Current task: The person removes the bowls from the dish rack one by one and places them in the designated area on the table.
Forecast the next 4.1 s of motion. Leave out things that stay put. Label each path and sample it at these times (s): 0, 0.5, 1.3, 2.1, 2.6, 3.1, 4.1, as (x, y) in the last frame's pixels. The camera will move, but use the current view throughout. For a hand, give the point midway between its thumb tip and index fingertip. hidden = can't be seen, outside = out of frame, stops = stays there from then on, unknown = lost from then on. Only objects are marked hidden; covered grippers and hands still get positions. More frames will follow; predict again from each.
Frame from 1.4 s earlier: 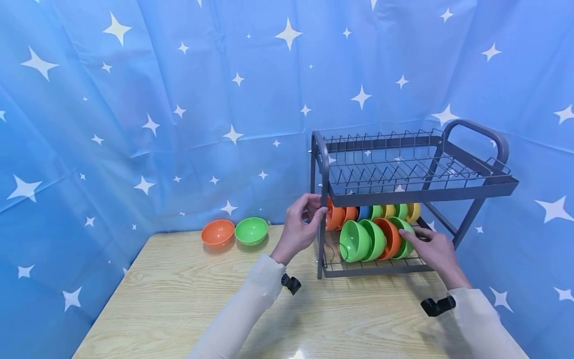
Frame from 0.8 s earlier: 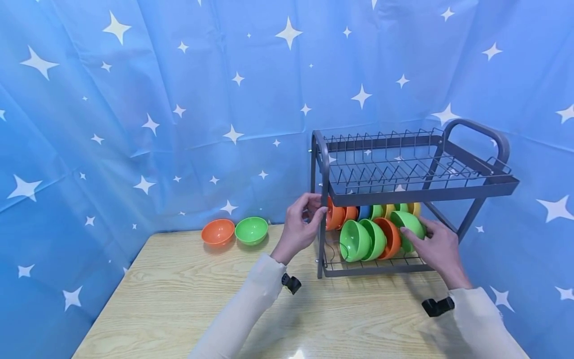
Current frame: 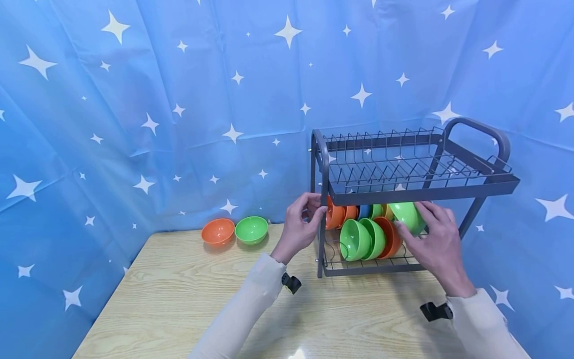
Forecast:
green plastic bowl: (408, 217) (393, 222) (365, 239) (344, 249) (336, 252) (329, 265) (290, 237)
left hand: (332, 204) (334, 203) (334, 204) (327, 219) (335, 267) (330, 293) (293, 259)
right hand: (414, 214) (407, 215) (393, 228) (369, 237) (360, 239) (350, 249) (343, 233)

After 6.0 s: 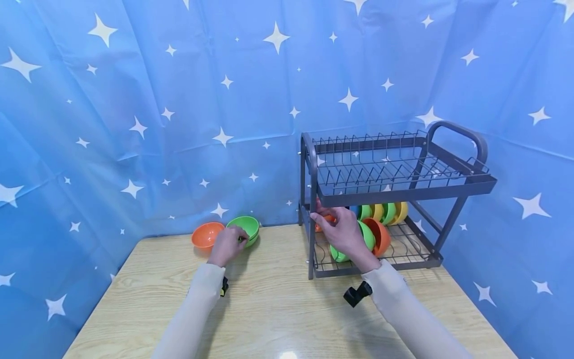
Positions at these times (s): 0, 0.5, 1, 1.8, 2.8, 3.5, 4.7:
left hand: (255, 241) (256, 241) (265, 239) (303, 227) (323, 204) stops
right hand: (319, 214) (319, 215) (319, 215) (320, 215) (365, 216) (387, 223) (388, 230)

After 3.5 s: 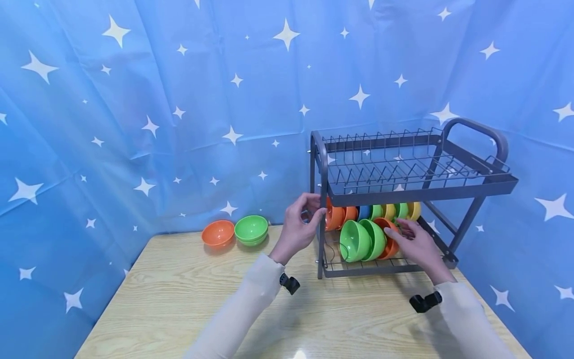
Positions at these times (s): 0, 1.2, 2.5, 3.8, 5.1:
orange plastic bowl: (388, 238) (388, 239) (394, 227) (376, 228) (345, 250)
left hand: (333, 205) (333, 205) (333, 205) (333, 205) (335, 250)
right hand: (399, 223) (400, 231) (403, 225) (403, 219) (368, 233)

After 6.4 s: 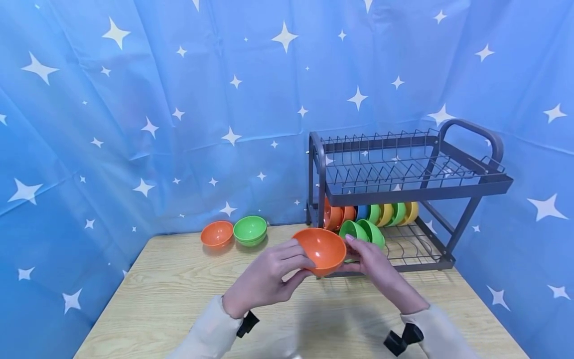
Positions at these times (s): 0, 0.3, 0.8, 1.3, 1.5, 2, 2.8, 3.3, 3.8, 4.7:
orange plastic bowl: (318, 252) (298, 239) (268, 220) (239, 213) (232, 215) (218, 222) (217, 231) stops
left hand: (320, 275) (302, 260) (274, 238) (246, 227) (240, 227) (228, 232) (227, 242) (229, 240) (238, 232) (288, 226)
right hand: (347, 239) (343, 235) (335, 221) (328, 215) stops

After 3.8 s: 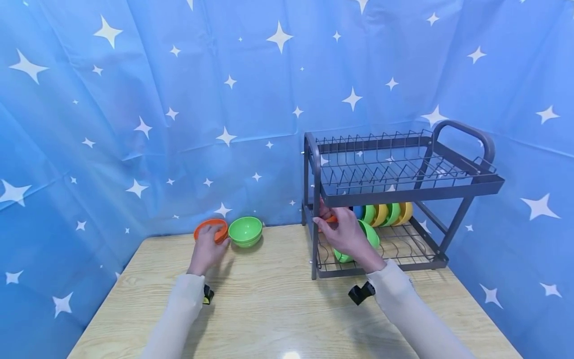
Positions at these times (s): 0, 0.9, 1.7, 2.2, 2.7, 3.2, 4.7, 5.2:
green plastic bowl: (371, 236) (371, 236) (371, 236) (371, 236) (371, 236) (365, 240) (378, 223) (365, 227)
left hand: (233, 233) (283, 226) (315, 215) (325, 204) stops
right hand: (322, 215) (323, 217) (336, 219) (362, 219) (375, 228) (376, 232) (394, 215) (393, 218)

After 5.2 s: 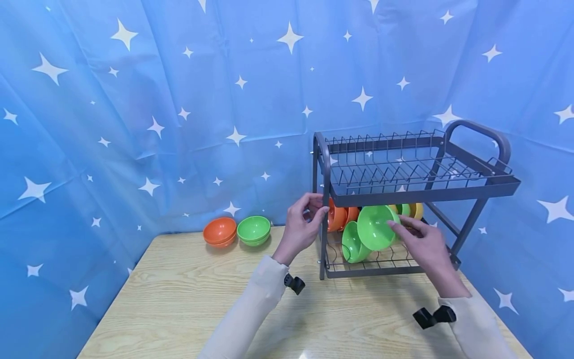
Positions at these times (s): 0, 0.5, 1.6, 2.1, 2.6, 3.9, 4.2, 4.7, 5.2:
green plastic bowl: (377, 227) (365, 236) (341, 252) (332, 259) (329, 261) (285, 229) (270, 219) (256, 213) (251, 217)
left hand: (335, 203) (335, 203) (331, 242) (336, 278) (330, 286) (286, 248) (275, 236) (263, 226) (259, 229)
right hand: (403, 219) (391, 231) (366, 241) (353, 249) (349, 249) (341, 228) (337, 221) (333, 215) (331, 212)

